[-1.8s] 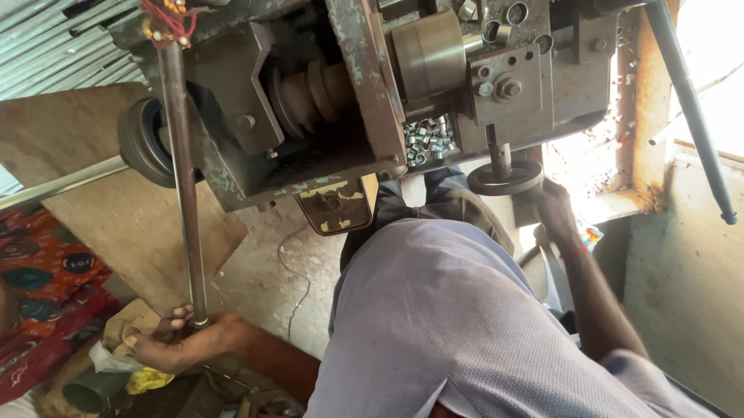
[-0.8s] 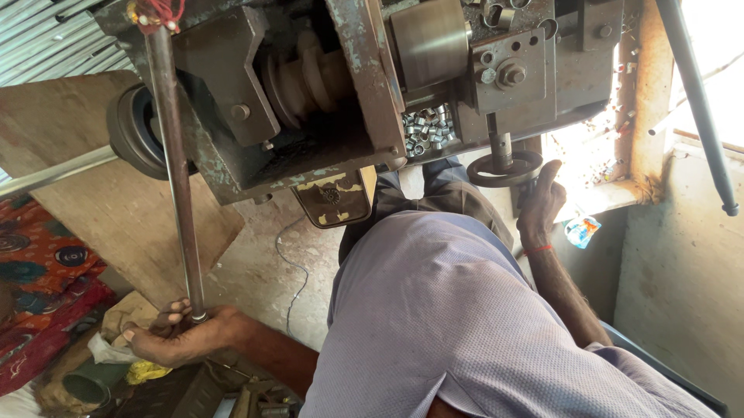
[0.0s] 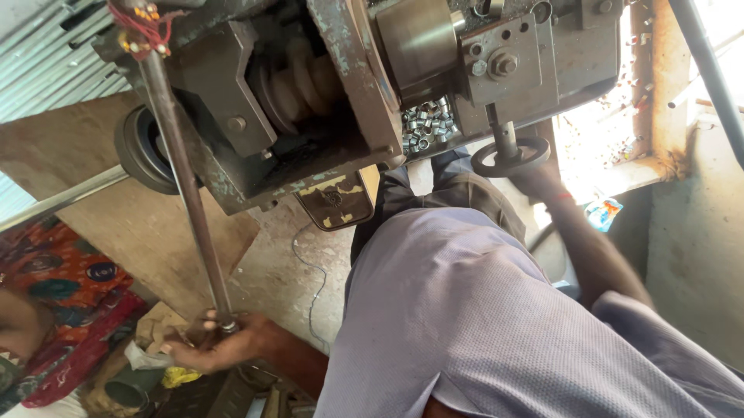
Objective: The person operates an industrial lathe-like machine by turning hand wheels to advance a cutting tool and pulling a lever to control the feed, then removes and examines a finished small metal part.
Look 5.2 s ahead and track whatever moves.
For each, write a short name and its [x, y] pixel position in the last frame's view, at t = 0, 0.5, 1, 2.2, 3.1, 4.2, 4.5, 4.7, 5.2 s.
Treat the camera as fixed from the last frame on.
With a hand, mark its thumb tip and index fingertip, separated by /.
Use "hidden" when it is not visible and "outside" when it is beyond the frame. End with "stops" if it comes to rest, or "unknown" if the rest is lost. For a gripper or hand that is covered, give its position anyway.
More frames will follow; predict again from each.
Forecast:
left hand: [197, 324]/[164, 343] [148, 348]/[149, 322] [150, 348]/[146, 327] [173, 351]/[175, 330] [169, 359]/[157, 328] [167, 355]/[156, 331] [162, 353]/[152, 329] [209, 320]/[175, 342] [161, 355]/[156, 330]
right hand: [481, 163]/[483, 153] [511, 157]/[509, 142] [554, 149]/[519, 163] [483, 162]/[495, 155] [515, 158]/[501, 179] [484, 162]/[482, 152] [495, 188]/[491, 185] [489, 157]/[494, 144] [511, 158]/[508, 147]

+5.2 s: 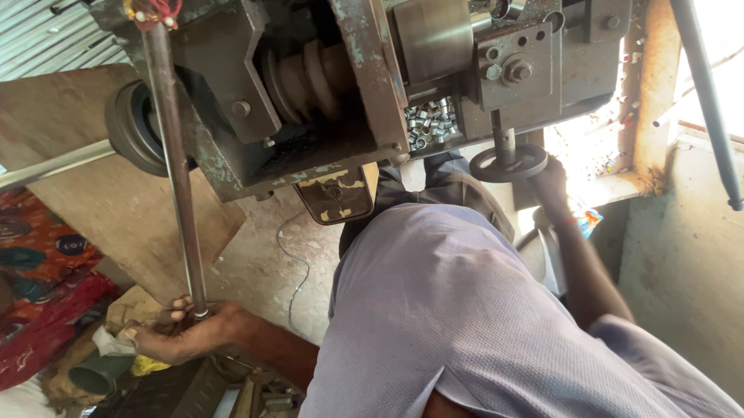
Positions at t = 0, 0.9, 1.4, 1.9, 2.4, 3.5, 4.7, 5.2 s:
left hand: [138, 342]/[133, 316] [133, 339]/[139, 315] [136, 341]/[138, 314] [193, 305]/[157, 334] [173, 306]/[140, 330] [136, 339]/[140, 313] stops
right hand: [505, 164]/[502, 152] [565, 154]/[524, 178] [464, 161]/[476, 164] [485, 162]/[489, 154] [509, 154]/[502, 148] [496, 163]/[486, 183] [512, 164]/[504, 152] [560, 158]/[522, 162]

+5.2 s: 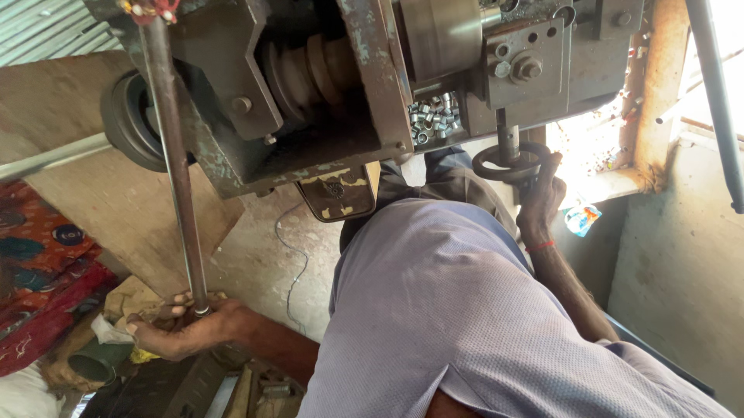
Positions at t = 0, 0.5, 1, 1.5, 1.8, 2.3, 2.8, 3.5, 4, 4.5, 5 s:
left hand: [135, 334]/[136, 305] [132, 330]/[134, 307] [132, 334]/[126, 303] [165, 306]/[131, 324] [142, 336]/[136, 306] [134, 330]/[139, 306] [130, 333]/[140, 312] [150, 333]/[150, 312] [134, 331]/[136, 309] [131, 334]/[138, 311] [131, 332]/[156, 316]
right hand: [564, 156]/[525, 159] [513, 159]/[502, 171] [493, 188]/[487, 184] [477, 177]/[473, 180] [492, 158]/[489, 155] [554, 150]/[524, 147] [466, 163]/[472, 165] [487, 158]/[488, 155] [485, 162]/[482, 159] [556, 149]/[517, 164] [465, 159]/[474, 167]

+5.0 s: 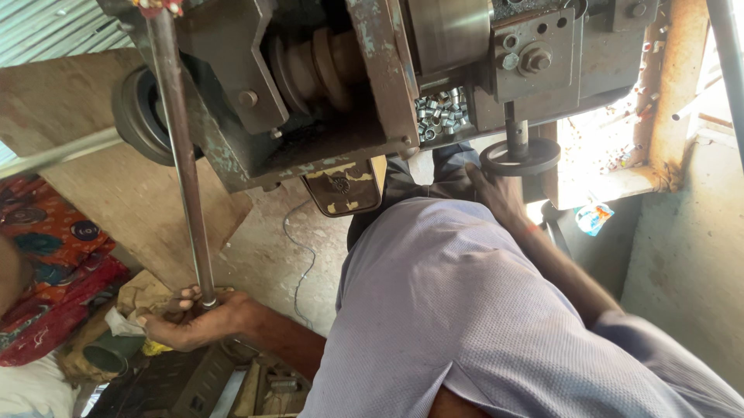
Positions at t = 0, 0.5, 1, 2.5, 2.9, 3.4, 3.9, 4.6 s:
left hand: [141, 324]/[165, 309] [160, 330]/[153, 303] [145, 329]/[141, 300] [142, 323]/[141, 297] [164, 333]/[155, 307] [146, 327]/[137, 300] [139, 325]/[139, 299] [142, 324]/[144, 299]
right hand: [473, 156]/[482, 164] [493, 161]/[498, 157] [511, 167]/[500, 165] [510, 152]/[505, 150] [493, 156]/[497, 150] [523, 158]/[511, 144] [567, 148]/[525, 166] [496, 155]/[487, 167]

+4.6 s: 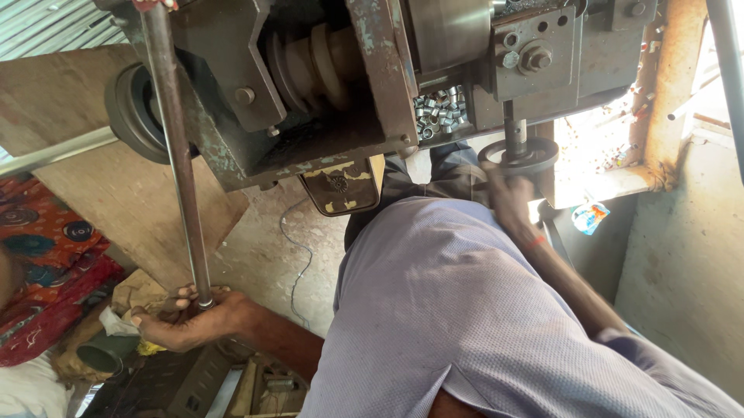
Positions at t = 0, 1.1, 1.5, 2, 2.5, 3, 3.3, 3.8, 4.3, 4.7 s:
left hand: [137, 324]/[139, 299] [136, 323]/[134, 300] [139, 326]/[138, 298] [141, 328]/[144, 299] [141, 327]/[139, 298] [181, 318]/[153, 313] [135, 329]/[135, 305] [137, 325]/[160, 308] [139, 327]/[140, 302] [140, 330]/[137, 299]
right hand: [494, 154]/[485, 166] [525, 147]/[510, 143] [547, 152]/[515, 161] [586, 144]/[540, 163] [532, 147]/[528, 146] [496, 159]/[490, 145] [505, 174]/[514, 148] [538, 156]/[516, 170] [576, 146]/[532, 149] [478, 159]/[480, 162]

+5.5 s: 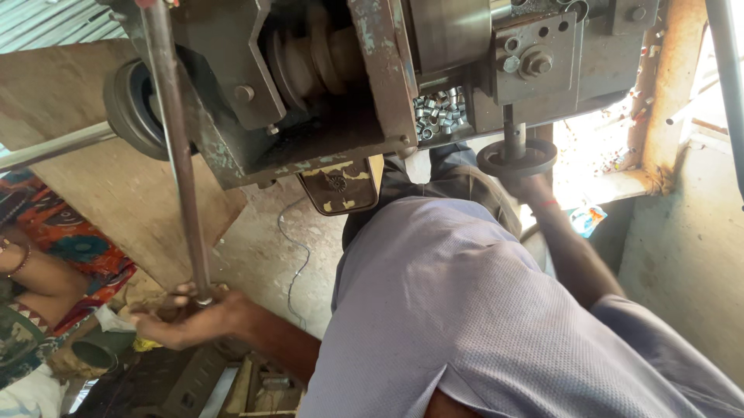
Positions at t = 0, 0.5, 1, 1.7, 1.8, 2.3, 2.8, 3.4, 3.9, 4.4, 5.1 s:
left hand: [146, 326]/[150, 303] [133, 321]/[140, 297] [136, 326]/[131, 298] [135, 323]/[135, 296] [133, 322]/[132, 296] [128, 322]/[136, 298] [137, 325]/[134, 297] [133, 319]/[134, 296] [130, 316]/[156, 302] [185, 292]/[152, 316] [136, 319]/[143, 296]
right hand: [485, 159]/[497, 152] [481, 169]/[478, 166] [571, 147]/[529, 176] [534, 156]/[522, 164] [515, 176]/[502, 177] [479, 166]/[490, 169] [488, 167]/[484, 178] [573, 146]/[532, 163] [528, 161]/[518, 161] [491, 156]/[491, 151] [532, 154]/[508, 166]

